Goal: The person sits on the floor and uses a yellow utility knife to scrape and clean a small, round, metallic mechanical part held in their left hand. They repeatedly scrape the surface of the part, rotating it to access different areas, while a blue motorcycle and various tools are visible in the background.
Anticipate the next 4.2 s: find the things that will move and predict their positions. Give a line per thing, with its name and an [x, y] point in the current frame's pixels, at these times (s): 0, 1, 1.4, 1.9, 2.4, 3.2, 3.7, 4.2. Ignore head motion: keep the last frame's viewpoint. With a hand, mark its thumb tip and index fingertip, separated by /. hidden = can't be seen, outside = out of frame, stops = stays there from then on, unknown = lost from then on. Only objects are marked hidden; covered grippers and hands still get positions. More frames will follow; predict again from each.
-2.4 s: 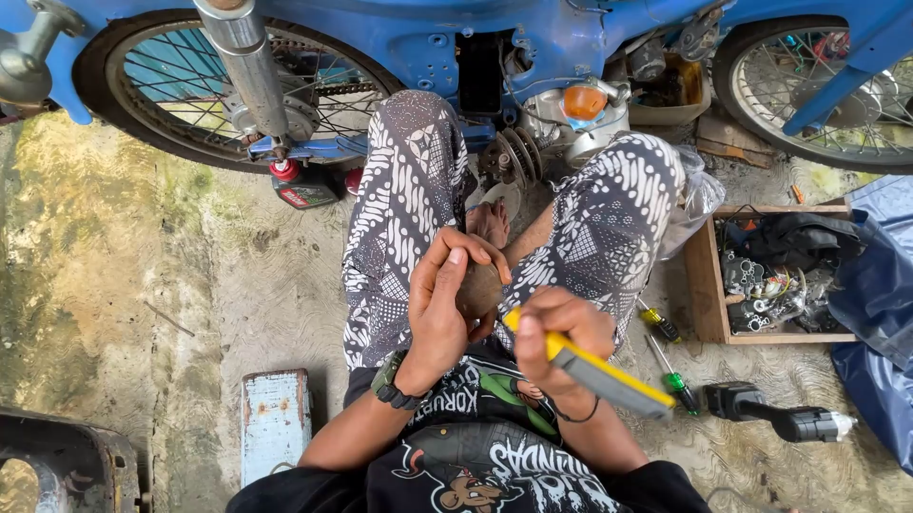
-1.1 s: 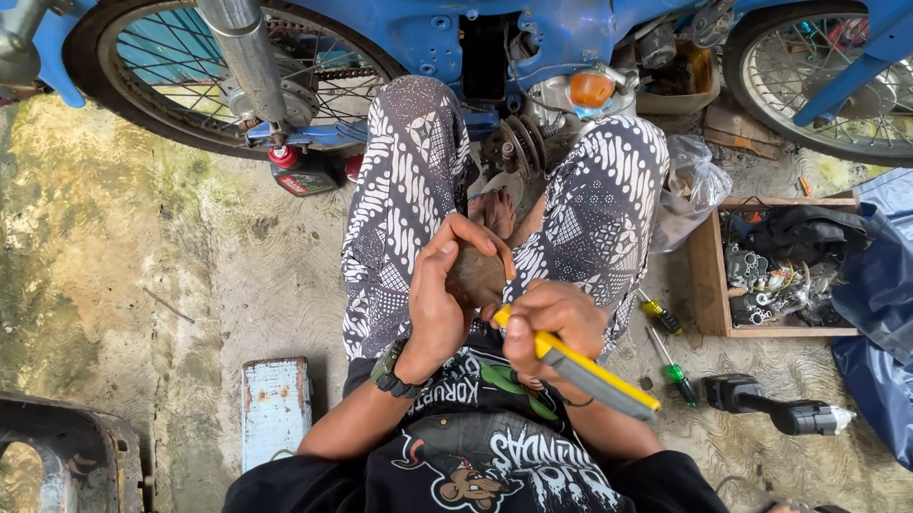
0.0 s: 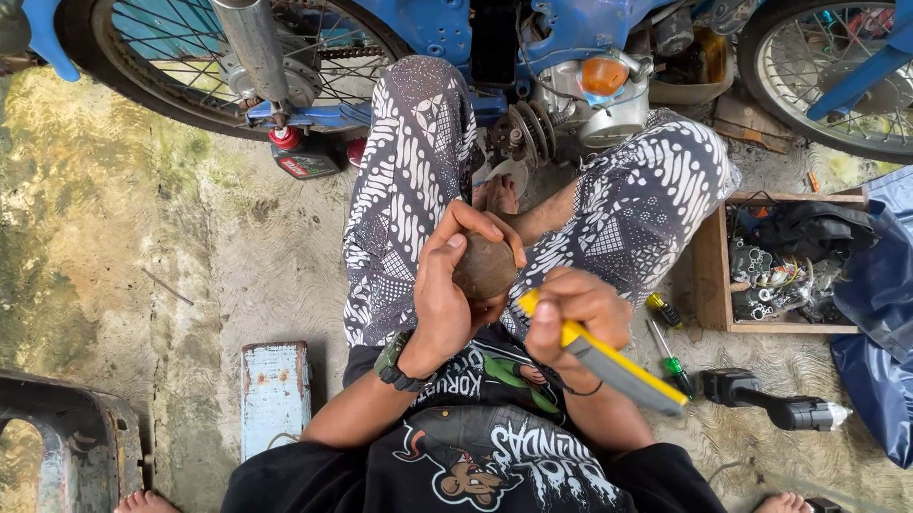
yellow and gray utility knife: [599, 355] [594, 354] [582, 368] [580, 368] [581, 364] [587, 365] [590, 367] [594, 358]
right hand: [543, 301]/[540, 331] [541, 297]/[537, 320] [519, 312]/[519, 331] [523, 312]/[524, 328] [523, 308]/[526, 328] [527, 308]/[533, 323] [535, 310]/[537, 323] [537, 300]/[542, 315]

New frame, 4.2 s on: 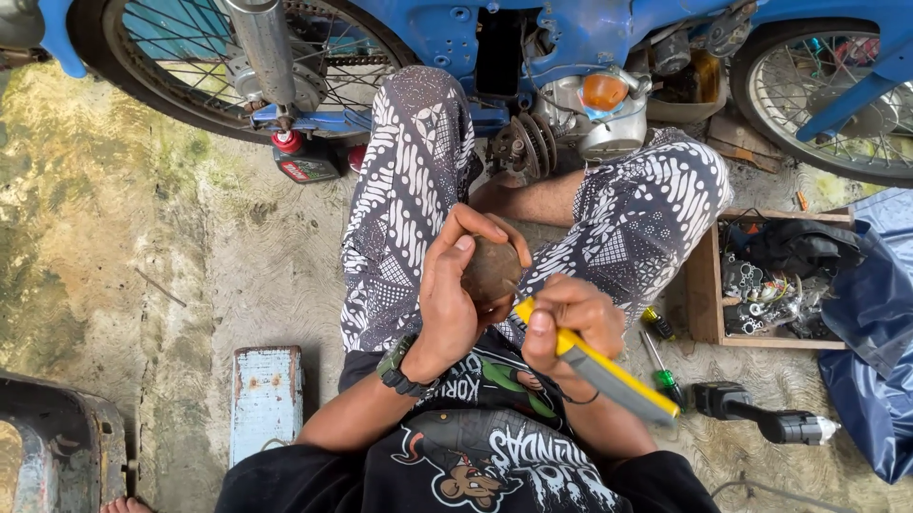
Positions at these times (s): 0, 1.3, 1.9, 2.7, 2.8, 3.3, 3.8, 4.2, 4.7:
yellow and gray utility knife: [593, 365] [592, 292] [551, 329] [603, 295] [587, 290] [581, 295] [578, 348] [578, 289] [612, 407]
small round brown metal part: [492, 271] [512, 221] [498, 239] [506, 224] [508, 224] [504, 235] [485, 259] [491, 263] [526, 384]
left hand: [468, 236]/[498, 240] [487, 190]/[532, 182] [466, 207]/[503, 220] [527, 215]/[533, 190] [526, 219]/[535, 192] [522, 240]/[523, 216] [508, 256]/[519, 236] [524, 264]/[530, 245] [553, 397]/[562, 373]
right hand: [538, 306]/[543, 322] [555, 232]/[567, 232] [504, 263]/[516, 272] [555, 258]/[572, 231] [543, 283]/[567, 228] [532, 366]/[567, 243] [626, 454]/[564, 322] [568, 296]/[568, 262] [573, 408]/[580, 366]

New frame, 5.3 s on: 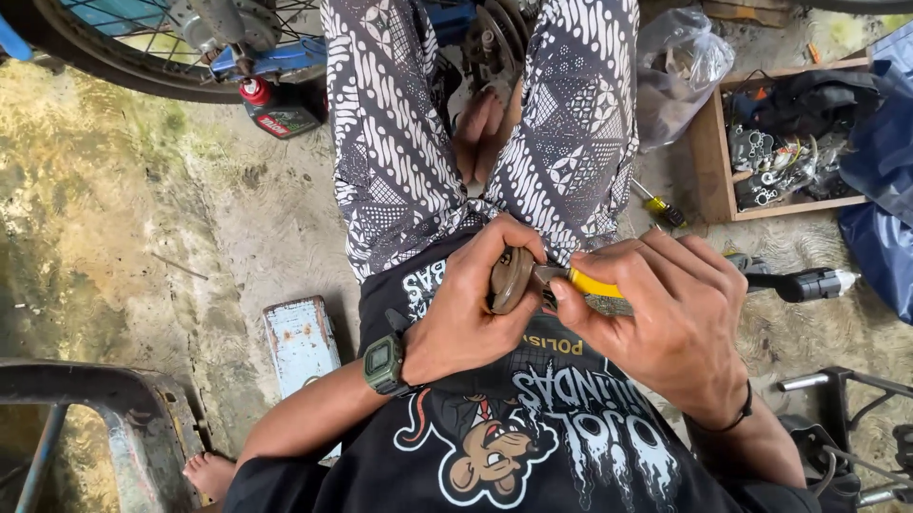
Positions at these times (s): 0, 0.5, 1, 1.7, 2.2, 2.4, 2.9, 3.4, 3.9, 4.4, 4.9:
yellow and gray utility knife: [605, 286] [608, 298] [603, 306] [605, 305] [613, 291] [614, 288] [615, 314] [607, 312] [637, 261] [617, 250] [601, 245]
small round brown metal part: [511, 279] [519, 297] [522, 301] [522, 301] [518, 294] [523, 294] [525, 299] [523, 292] [502, 223] [513, 242] [519, 246]
left hand: [529, 285]/[539, 262] [543, 295]/[548, 280] [541, 304]/[550, 285] [534, 307]/[552, 282] [544, 297]/[550, 282] [542, 300]/[549, 283] [550, 304]/[559, 281] [542, 302]/[552, 279] [495, 233]/[508, 193] [553, 238]/[504, 232] [503, 236]/[534, 220]
right hand: [552, 279]/[588, 276] [545, 284]/[592, 295] [547, 293]/[595, 301] [555, 299]/[601, 306] [551, 281]/[596, 282] [555, 278]/[607, 281] [554, 302]/[607, 315] [548, 299]/[598, 311] [590, 274]/[614, 224] [581, 269]/[577, 216] [557, 254]/[584, 224]

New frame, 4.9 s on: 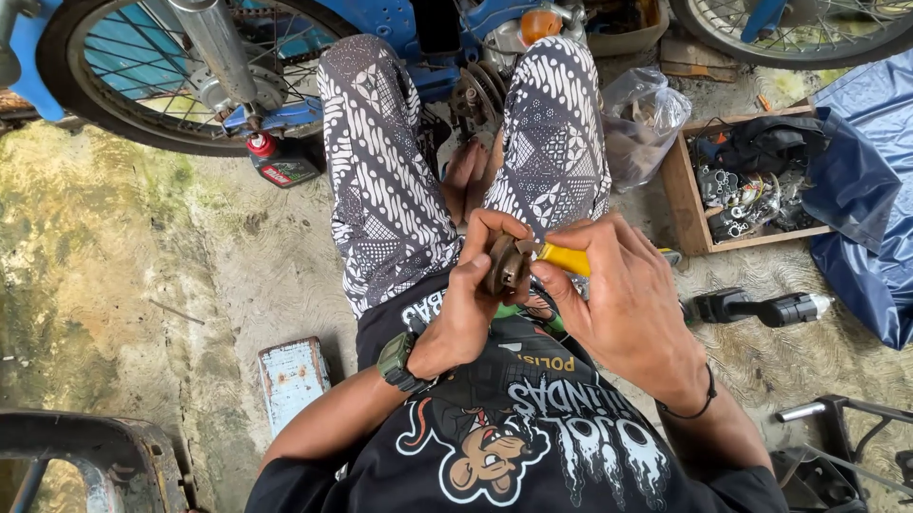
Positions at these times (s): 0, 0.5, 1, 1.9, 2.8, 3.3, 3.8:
yellow and gray utility knife: [576, 261] [570, 264] [580, 239] [562, 209] [582, 199] stops
small round brown metal part: [504, 265] [514, 283] [511, 251] [504, 232] [496, 232] [492, 228] [490, 226]
left hand: [489, 256]/[517, 242] [538, 304]/[535, 253] [531, 268]/[543, 217] [540, 229]/[528, 217] [522, 222]/[518, 221] stops
right hand: [538, 270]/[561, 244] [533, 268]/[552, 249] [536, 242]/[561, 230] [517, 205]/[546, 205] [504, 217]/[535, 219] [500, 222]/[530, 225] [497, 223]/[530, 226]

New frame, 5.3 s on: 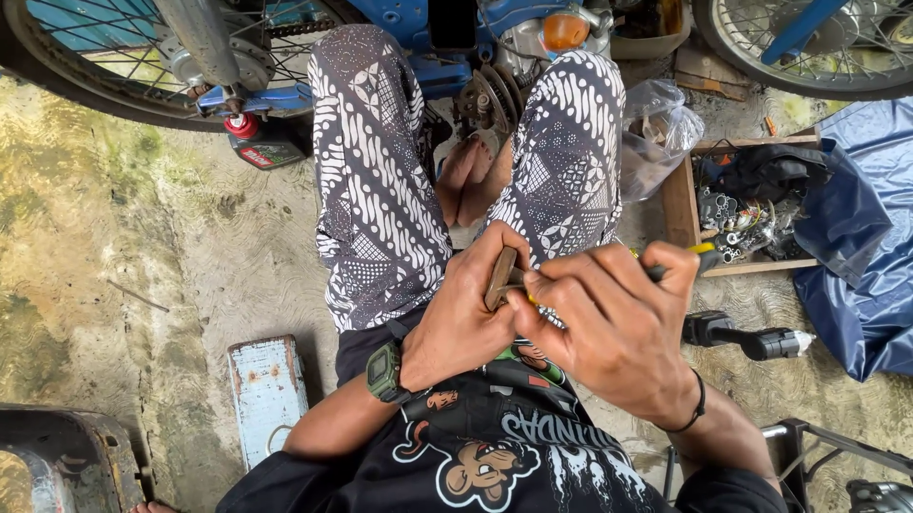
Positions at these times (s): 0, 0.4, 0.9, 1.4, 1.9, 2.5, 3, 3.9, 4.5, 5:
left hand: [535, 286]/[524, 273] [528, 281]/[519, 275] [533, 278]/[519, 274] [529, 276]/[519, 271] [533, 273]/[518, 268] [528, 270]/[516, 268] [518, 272]/[511, 272] [513, 276]/[512, 269] [524, 271]/[515, 270] [525, 271]/[514, 271]

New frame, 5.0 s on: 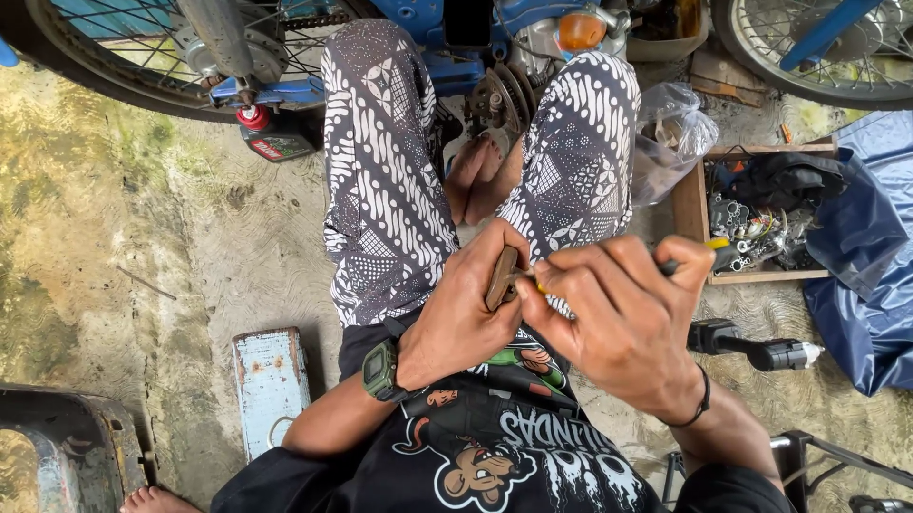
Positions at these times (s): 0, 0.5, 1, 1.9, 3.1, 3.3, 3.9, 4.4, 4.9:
yellow and gray utility knife: [622, 269] [623, 270] [621, 269] [621, 272] [619, 268] [620, 265] [627, 261] [638, 260] [660, 281]
small round brown metal part: [502, 278] [501, 277] [497, 275] [497, 279] [496, 278] [496, 279] [503, 282] [513, 281] [532, 274]
left hand: [533, 273]/[522, 273] [535, 273]/[522, 272] [525, 276]/[519, 272] [530, 274]/[522, 273] [523, 273]/[518, 272] [523, 274]/[517, 272] [530, 273]/[523, 275] [541, 273]/[534, 273] [561, 274]/[552, 273]
right hand: [510, 280]/[552, 285] [510, 280]/[559, 293] [506, 280]/[553, 292] [503, 283]/[550, 298] [505, 280]/[541, 289] [508, 275]/[543, 287] [521, 265]/[560, 281] [536, 264]/[567, 277] [539, 284]/[580, 298]

